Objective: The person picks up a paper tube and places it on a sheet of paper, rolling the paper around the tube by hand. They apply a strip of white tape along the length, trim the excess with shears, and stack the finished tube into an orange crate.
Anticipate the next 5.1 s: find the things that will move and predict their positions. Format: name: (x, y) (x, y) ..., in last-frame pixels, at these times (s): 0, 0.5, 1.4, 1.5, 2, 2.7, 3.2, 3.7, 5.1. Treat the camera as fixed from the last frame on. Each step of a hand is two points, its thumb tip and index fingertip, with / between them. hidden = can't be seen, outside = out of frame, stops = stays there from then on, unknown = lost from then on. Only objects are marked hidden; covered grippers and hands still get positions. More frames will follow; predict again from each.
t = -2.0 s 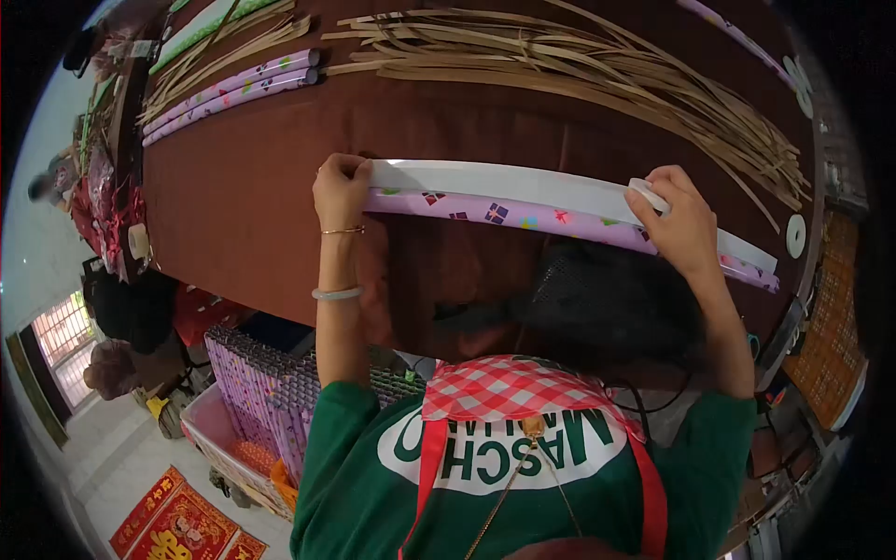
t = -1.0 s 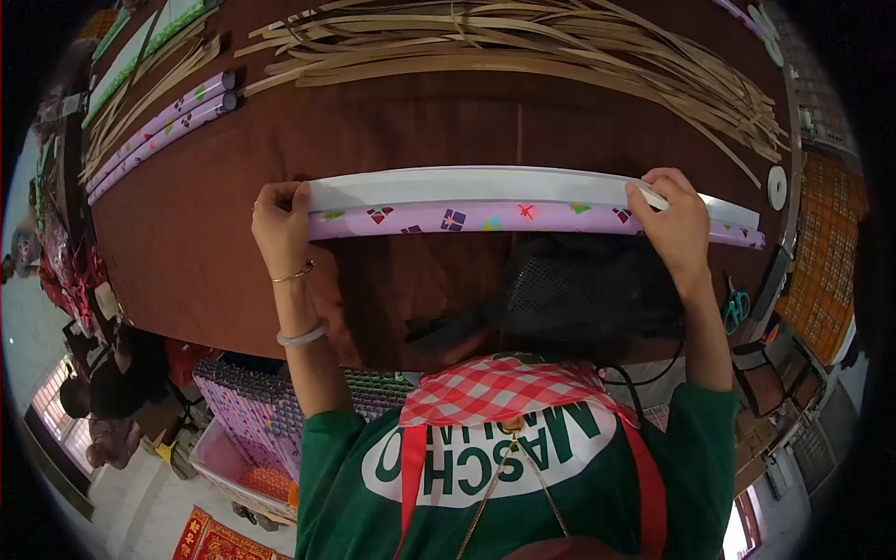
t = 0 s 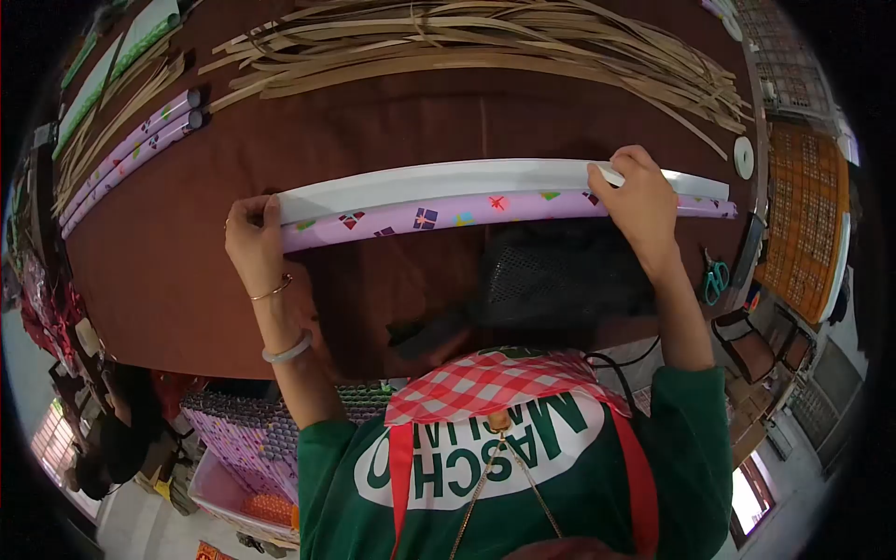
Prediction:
purple patterned paper-wrapped tube: (497, 203) (497, 203) (496, 203) (497, 202) (499, 201) (515, 184) (512, 188) (533, 193) (579, 198)
small white tape roll: (610, 174) (607, 172) (596, 170) (596, 168) (593, 165) (588, 158) (585, 159) (583, 155) (725, 197)
left hand: (272, 199)/(268, 203) (271, 198)/(267, 202) (272, 198)/(269, 203) (271, 198)/(267, 201) (274, 197)/(240, 193) (464, 146)/(465, 143) (383, 164)/(375, 155) (426, 149)/(411, 142) (573, 161)/(559, 139)
right hand: (597, 171)/(614, 172) (594, 169)/(613, 166) (586, 167)/(606, 165) (586, 167)/(608, 165) (586, 165)/(610, 164) (583, 163)/(602, 160) (586, 162)/(602, 160) (583, 163)/(597, 154) (720, 193)/(713, 193)

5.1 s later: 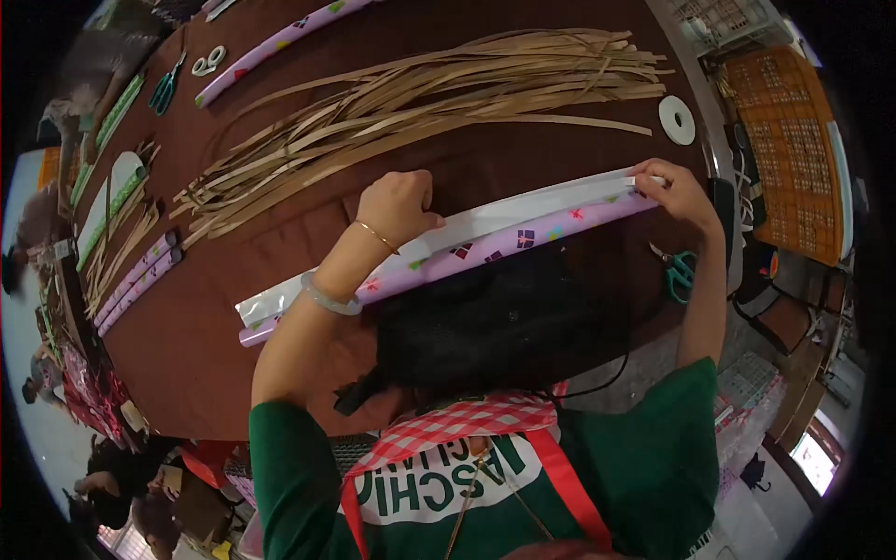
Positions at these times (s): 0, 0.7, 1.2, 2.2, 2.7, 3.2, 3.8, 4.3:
purple patterned paper-wrapped tube: (459, 252) (490, 245) (488, 240) (497, 239) (495, 238) stops
small white tape roll: (650, 181) (668, 174) (664, 172) (656, 172) (652, 172) (651, 172) (646, 171) (643, 170)
left hand: (442, 220)/(421, 205) (428, 240)/(508, 201) (428, 238)/(508, 202) (423, 234)/(515, 201) (421, 233)/(515, 205) (426, 237)/(512, 207) (426, 235)/(515, 205) (445, 232)/(509, 208)
right hand: (638, 180)/(637, 181) (656, 178)/(666, 173) (649, 170)/(665, 175) (645, 174)/(660, 170) (645, 174)/(661, 172) (643, 174)/(657, 166) stops

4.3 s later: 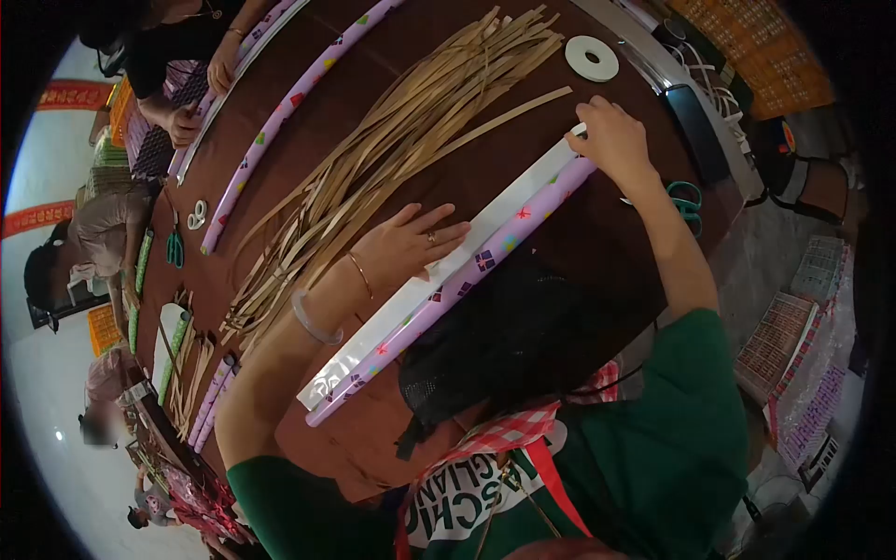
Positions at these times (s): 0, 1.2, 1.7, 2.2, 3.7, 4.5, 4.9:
purple patterned paper-wrapped tube: (459, 272) (519, 206) (527, 202) (532, 199) (532, 212) stops
small white tape roll: (578, 130) (635, 100) (631, 99) (626, 102) (636, 122) (647, 117) (642, 82)
teal-handled shears: (676, 206) (676, 206) (676, 206) (676, 206) (667, 209) (693, 201) (677, 151)
left hand: (422, 283)/(464, 239) (539, 167)/(561, 150) (540, 161)/(550, 152) (552, 156)/(565, 146) (578, 133)/(589, 123) (642, 130)/(645, 106) (646, 91)/(637, 76)
right hand: (576, 137)/(584, 120) (614, 105)/(639, 104) (618, 109)/(637, 94) (617, 109)/(634, 93) (682, 229)/(681, 199) (687, 222)/(699, 189) (675, 163)/(688, 151)

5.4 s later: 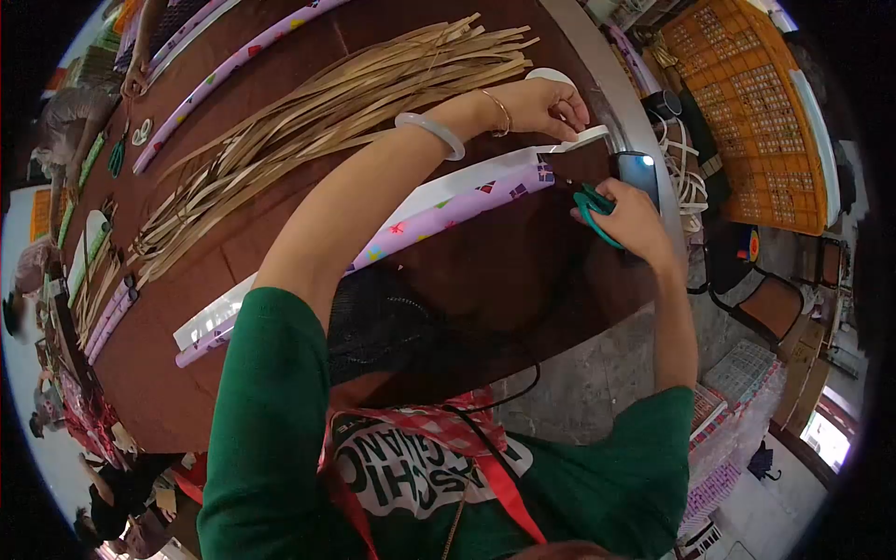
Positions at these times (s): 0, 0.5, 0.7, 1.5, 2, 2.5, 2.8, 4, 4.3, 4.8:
purple patterned paper-wrapped tube: (399, 231) (399, 231) (399, 231) (381, 239) (382, 241) (376, 243) (374, 243) (276, 308) (251, 323) (251, 311)
small white tape roll: (589, 136) (579, 155) (573, 160) stops
teal-handled shears: (585, 202) (579, 197) (577, 195) (577, 198) (577, 198) (573, 195) (572, 196) (572, 220) stops
left hand: (575, 143)/(580, 125) (568, 162)/(581, 148) (539, 123)/(535, 122) (521, 152)/(520, 150) (520, 149)/(519, 148) (522, 150)/(507, 138) (523, 151)/(508, 138) (197, 347)/(193, 337) (231, 298)/(230, 290) (290, 255)/(302, 237)
right hand: (579, 211)/(603, 198) (569, 209)/(592, 194) (568, 208)/(591, 196) (569, 213)/(596, 205) (567, 212)/(592, 205) (567, 209)/(588, 199) (566, 210)/(585, 200) (534, 201)/(539, 191) (352, 209)/(361, 200) (319, 225)/(338, 215)

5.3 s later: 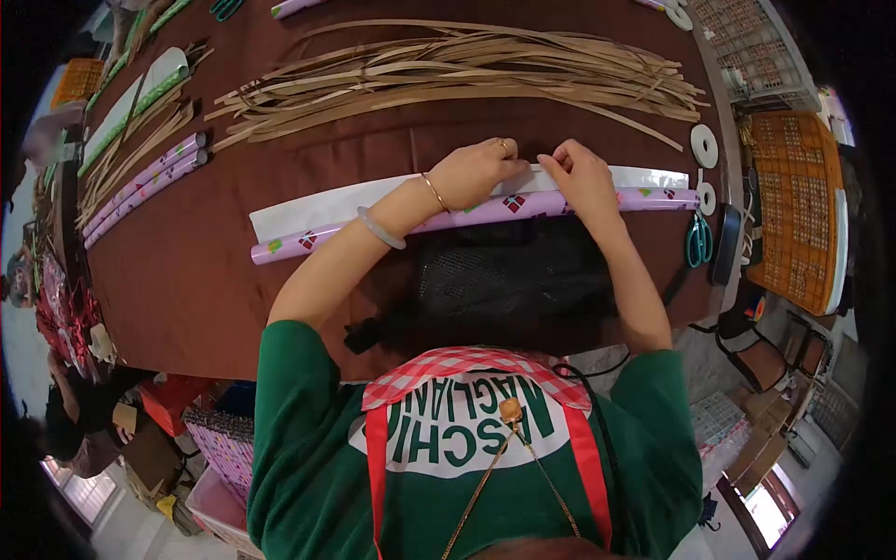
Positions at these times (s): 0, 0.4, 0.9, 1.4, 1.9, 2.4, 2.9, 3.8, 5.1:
purple patterned paper-wrapped tube: (484, 209) (488, 206) (511, 203) (527, 200) (509, 199) (470, 207) (460, 210) (400, 219) (396, 222)
left hand: (501, 177)/(526, 167) (505, 184)/(525, 180) (509, 186)/(523, 179) (501, 185)/(526, 176) (506, 185)/(516, 179) (383, 183)/(374, 175) (345, 194)/(338, 181) (246, 219)/(245, 216) (255, 228)/(246, 214)
right hand: (542, 158)/(561, 164) (540, 160)/(559, 166) (542, 166)/(552, 166) (640, 177)/(647, 178) (677, 162)/(680, 160) (520, 157)/(533, 153) (513, 166)/(534, 160) (440, 153)/(447, 148) (536, 130)/(535, 124)

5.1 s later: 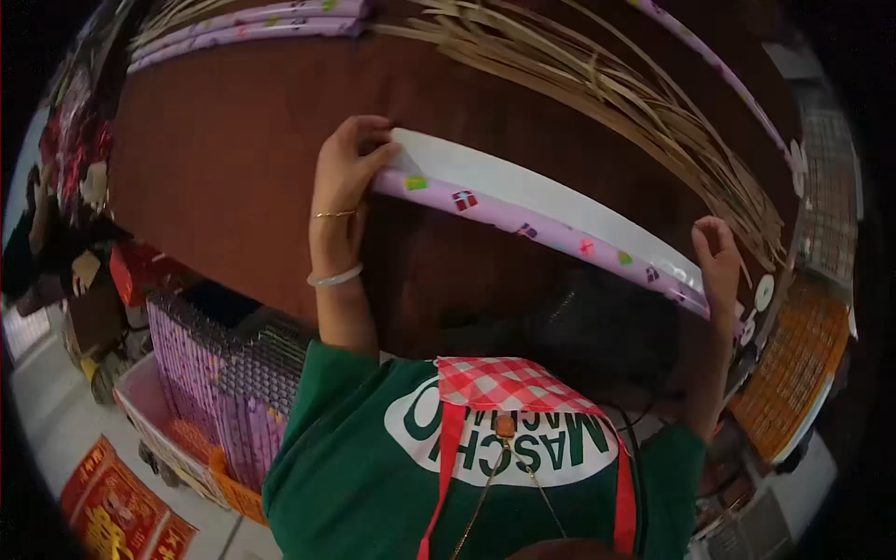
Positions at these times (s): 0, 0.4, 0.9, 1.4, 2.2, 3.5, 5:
purple patterned paper-wrapped tube: (560, 235) (513, 231) (510, 230) (505, 226) (596, 241) (593, 219) (527, 246)
white tape backing strip: hidden (395, 136) (399, 138) (399, 136) (754, 340) (768, 369) hidden
left hand: (393, 148)/(384, 124) (390, 140)/(380, 123) (392, 143)/(387, 124) (396, 142)/(386, 125) (393, 138)/(379, 118) (364, 132)/(357, 114) (395, 147)/(387, 127)
right hand: (697, 230)/(698, 225) (404, 136)/(410, 130) (401, 136)/(410, 132) (402, 134)/(409, 129) (789, 454)/(791, 445) (776, 376)/(776, 370) (392, 135)/(409, 123)

